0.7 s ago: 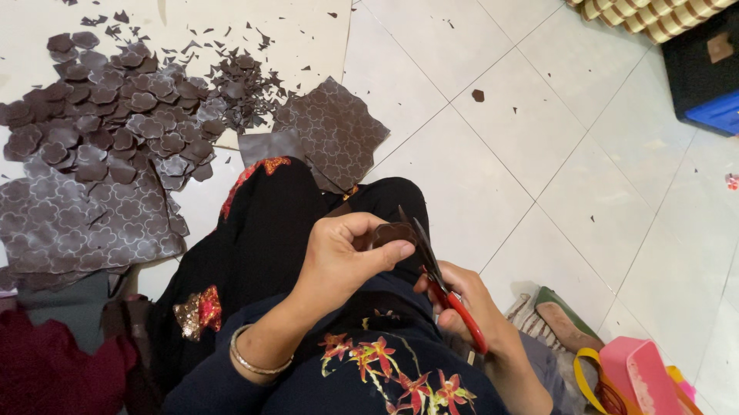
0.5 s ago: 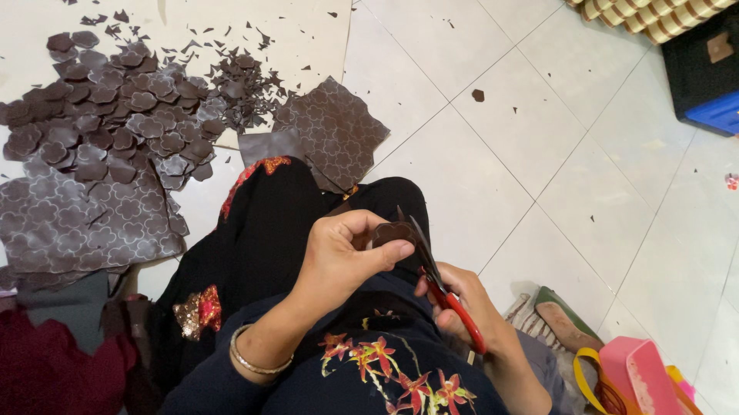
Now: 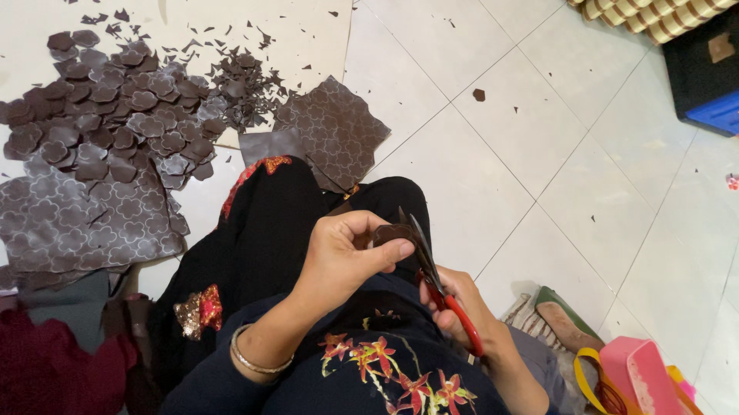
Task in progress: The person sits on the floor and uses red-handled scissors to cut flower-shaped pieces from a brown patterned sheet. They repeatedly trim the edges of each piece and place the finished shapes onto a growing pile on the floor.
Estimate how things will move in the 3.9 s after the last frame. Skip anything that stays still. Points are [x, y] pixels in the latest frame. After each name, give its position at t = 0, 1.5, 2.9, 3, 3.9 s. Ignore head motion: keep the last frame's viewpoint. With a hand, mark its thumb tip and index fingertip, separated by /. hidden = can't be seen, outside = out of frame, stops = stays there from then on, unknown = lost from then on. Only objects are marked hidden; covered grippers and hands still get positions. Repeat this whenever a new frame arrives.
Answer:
red-handled scissors: [435, 284] [439, 262] [475, 238] [467, 236] [452, 253]
brown flower-shaped piece: [393, 235] [160, 117] hidden hidden hidden
brown patterned strip: [341, 209] [341, 209] [423, 272] [429, 279] [400, 228]
left hand: [406, 247]/[399, 243] [182, 105]/[142, 102] [420, 285]/[416, 279] [428, 294]/[422, 287] [389, 232]/[400, 227]
right hand: [454, 320]/[431, 303] [432, 282]/[439, 286] [439, 249]/[437, 249] [438, 250]/[435, 246] [442, 272]/[425, 248]

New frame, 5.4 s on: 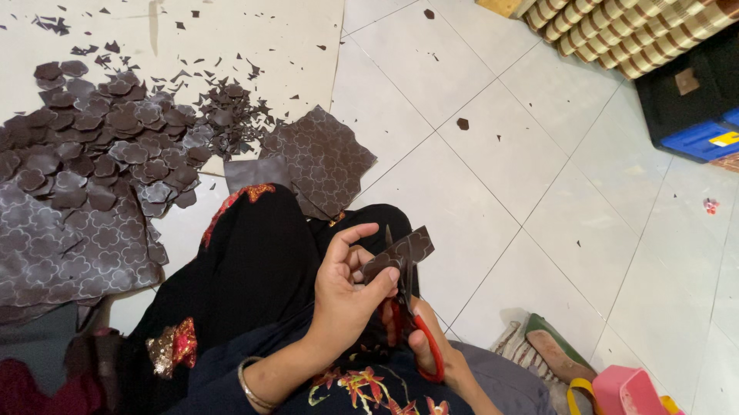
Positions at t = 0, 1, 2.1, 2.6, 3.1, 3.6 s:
brown patterned strip: [398, 254] [388, 256] [399, 260] [399, 265] [395, 270] [388, 261]
left hand: [394, 272]/[377, 230] [395, 270]/[377, 229] [394, 277]/[379, 231] [392, 280]/[375, 220] [384, 283]/[367, 204] [380, 274]/[369, 204]
right hand: [425, 338]/[387, 316] [427, 334]/[396, 320] [434, 336]/[389, 315] [442, 333]/[412, 322] [439, 339]/[409, 326] [427, 329]/[404, 332]

